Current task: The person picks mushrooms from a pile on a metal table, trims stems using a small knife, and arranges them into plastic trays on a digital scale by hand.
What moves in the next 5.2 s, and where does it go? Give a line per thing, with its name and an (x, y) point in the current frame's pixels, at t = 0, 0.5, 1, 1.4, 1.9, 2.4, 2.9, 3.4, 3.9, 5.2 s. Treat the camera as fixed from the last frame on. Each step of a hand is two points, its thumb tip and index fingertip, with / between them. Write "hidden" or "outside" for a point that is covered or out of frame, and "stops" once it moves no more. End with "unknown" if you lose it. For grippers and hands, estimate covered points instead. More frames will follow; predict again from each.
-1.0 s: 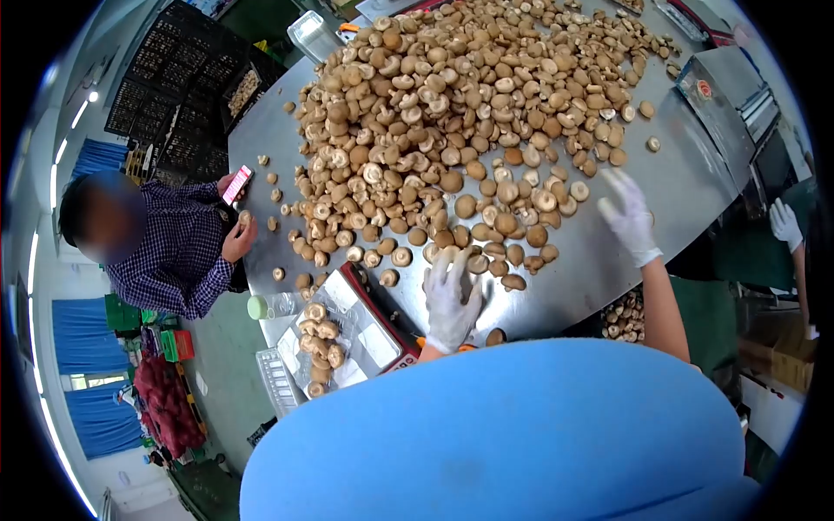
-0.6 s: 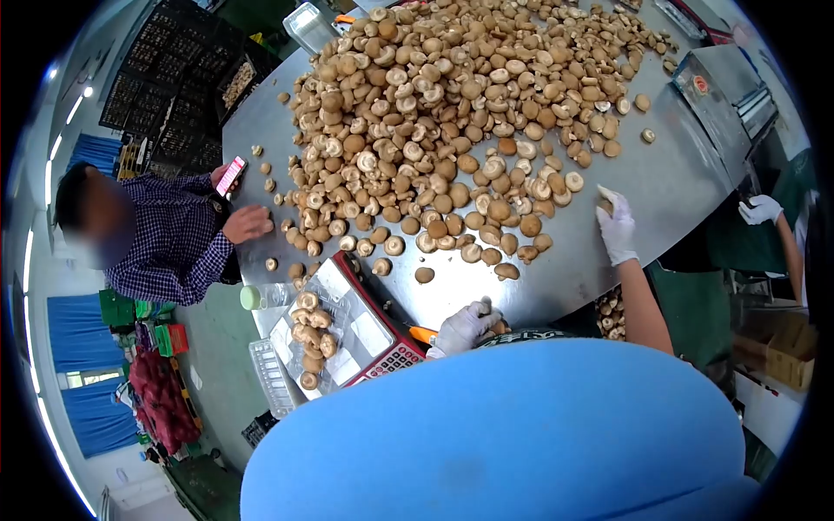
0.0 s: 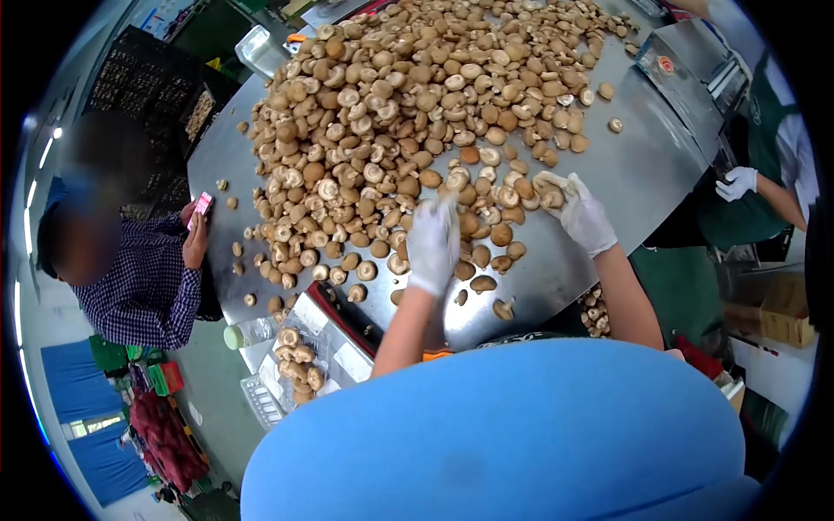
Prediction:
handful of brown mushrooms: (550, 190) (554, 196) (575, 253) hidden hidden hidden hidden hidden hidden hidden
handful of large shiitake mushrooms: hidden (440, 211) (439, 271) (450, 296) (439, 317) (435, 294) (429, 268) (414, 293) (424, 316) (298, 345)
handful of small brown mushrooms: hidden hidden hidden hidden hidden (528, 225) (494, 227) (453, 253) (477, 293) (478, 247)
left hand: (456, 223)/(460, 193) (456, 216)/(447, 196) (409, 258)/(436, 256) (429, 290)/(455, 281) (429, 307)/(443, 305) (434, 222)/(435, 203) (400, 260)/(426, 237) (427, 297)/(415, 273) (416, 331)/(398, 311) (409, 241)/(402, 225)
right hand: (572, 175)/(543, 177) (573, 193)/(547, 187) (569, 241)/(565, 252) (545, 219)/(539, 189) (487, 257)/(470, 229) (525, 249)/(514, 227) (495, 229)/(487, 214) (459, 252)/(451, 245) (474, 285)/(468, 288) (484, 261)/(475, 249)

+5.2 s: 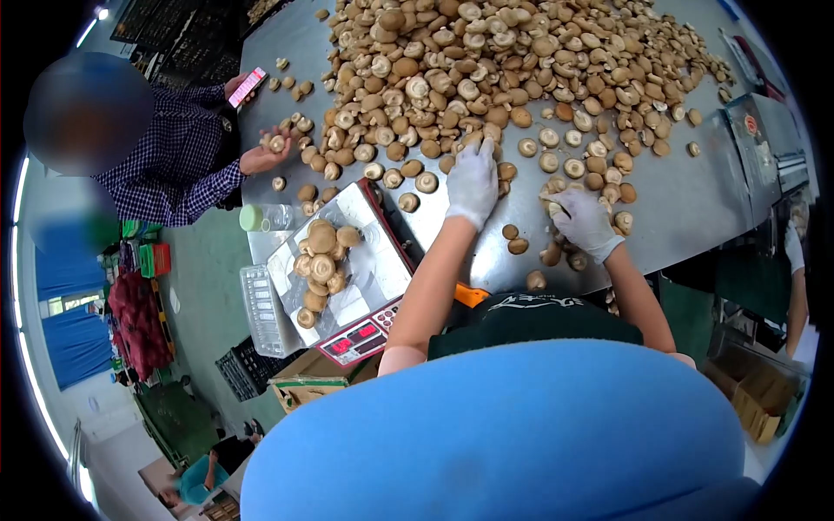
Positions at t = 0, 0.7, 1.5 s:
handful of small brown mushrooms: (554, 198) (612, 206) hidden
handful of tan mushrooms: (482, 138) (547, 166) (527, 229)
left hand: (491, 165)/(489, 147) (544, 191)/(555, 182) (522, 198)/(529, 216)
right hand: (556, 213)/(549, 199) (607, 189)/(600, 188) (524, 158)/(515, 149)

